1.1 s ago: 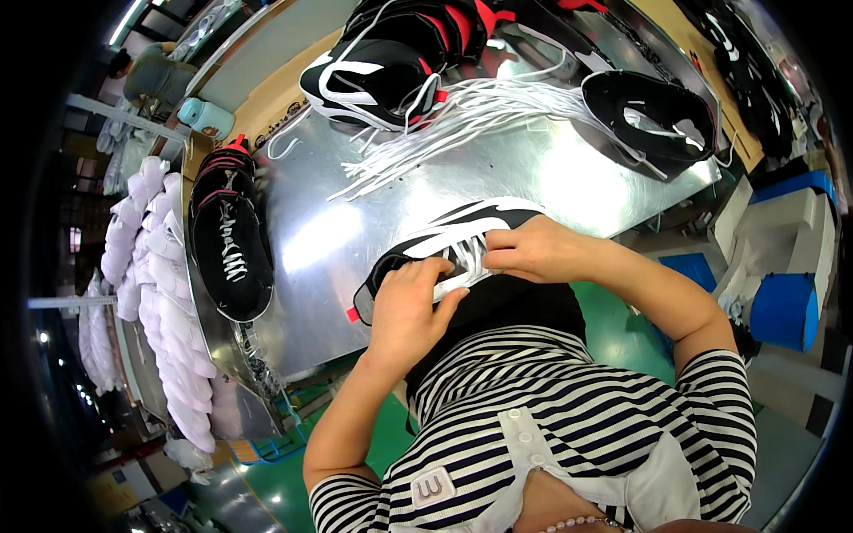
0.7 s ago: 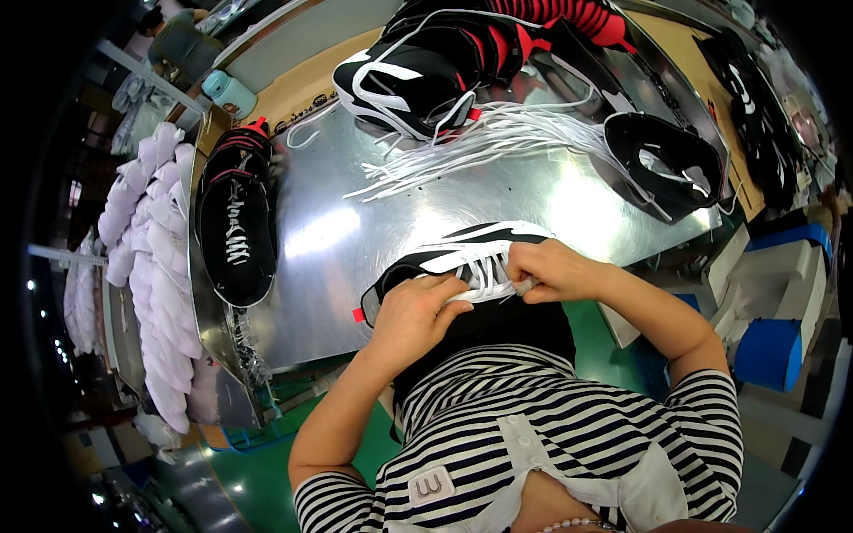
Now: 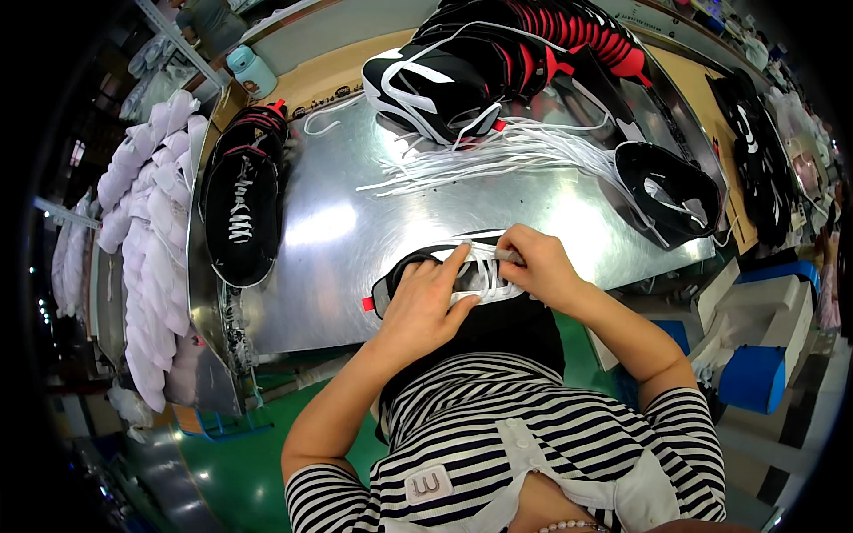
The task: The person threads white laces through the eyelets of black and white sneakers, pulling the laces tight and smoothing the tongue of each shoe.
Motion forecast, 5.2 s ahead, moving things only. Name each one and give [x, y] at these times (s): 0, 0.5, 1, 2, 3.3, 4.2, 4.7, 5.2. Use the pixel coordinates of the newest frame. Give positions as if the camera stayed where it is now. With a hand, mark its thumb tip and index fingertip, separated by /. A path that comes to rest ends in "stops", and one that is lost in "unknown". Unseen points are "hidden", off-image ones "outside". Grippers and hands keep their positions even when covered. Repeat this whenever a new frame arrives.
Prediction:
black and white sneaker upper: [460, 276] [465, 268] [448, 262] [243, 180] stops
black and white sneaker upper: [668, 191] [668, 191] [668, 191] [724, 163] [412, 262] [403, 209] [416, 218] [436, 251]
white shoelace: [488, 273] [496, 267] [487, 244] [244, 188] stops
white shoelace: hidden hidden hidden hidden hidden [456, 253] [492, 286] [478, 259]
small lacing awl: [507, 255] [545, 223] hidden hidden hidden [476, 250] [541, 355] [498, 233]
left hand: [475, 300]/[464, 245] [440, 307]/[436, 281] [383, 295]/[393, 259] [293, 147]/[263, 133] [427, 295]/[428, 259] [426, 253]/[428, 237] [417, 251]/[415, 236] [427, 273]/[429, 259]
right hand: [504, 264]/[506, 252] [529, 230]/[524, 225] [500, 245]/[498, 236] [744, 221]/[748, 214] [451, 235]/[442, 220] [446, 264]/[454, 260] [545, 369]/[546, 359] [473, 235]/[470, 236]

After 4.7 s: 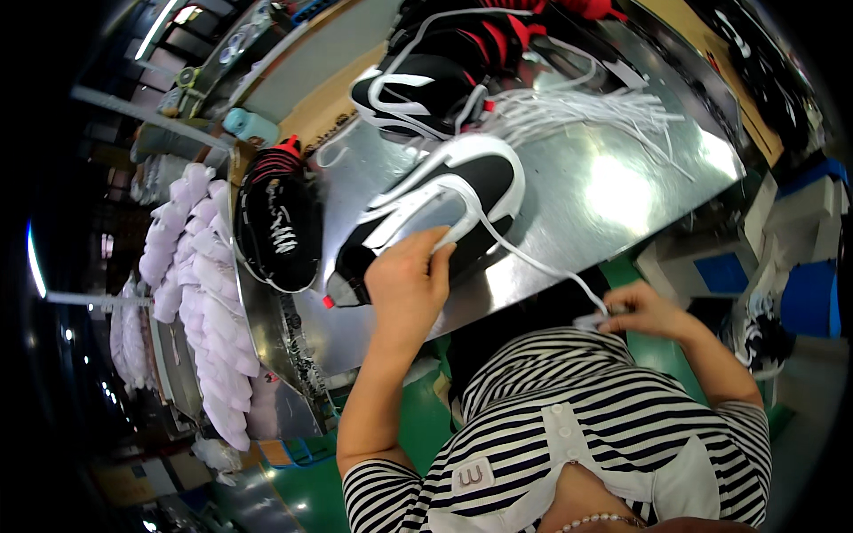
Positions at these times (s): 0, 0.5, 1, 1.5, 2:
black and white sneaker upper: [429, 217] [469, 236] [471, 224] [472, 227] [472, 233]
white shoelace: [530, 261] [504, 239] [492, 234] [488, 226] [477, 222]
small lacing awl: [593, 318] [517, 209] [502, 202] [497, 188] [509, 248]
left hand: [442, 247]/[437, 234] [462, 264]/[462, 251] [467, 245]/[463, 234] [487, 246]/[470, 248] [481, 236]/[462, 247]
right hand: [600, 332]/[599, 322] [493, 218]/[491, 219] [482, 207]/[482, 196] [478, 194]/[484, 179] [505, 253]/[512, 249]

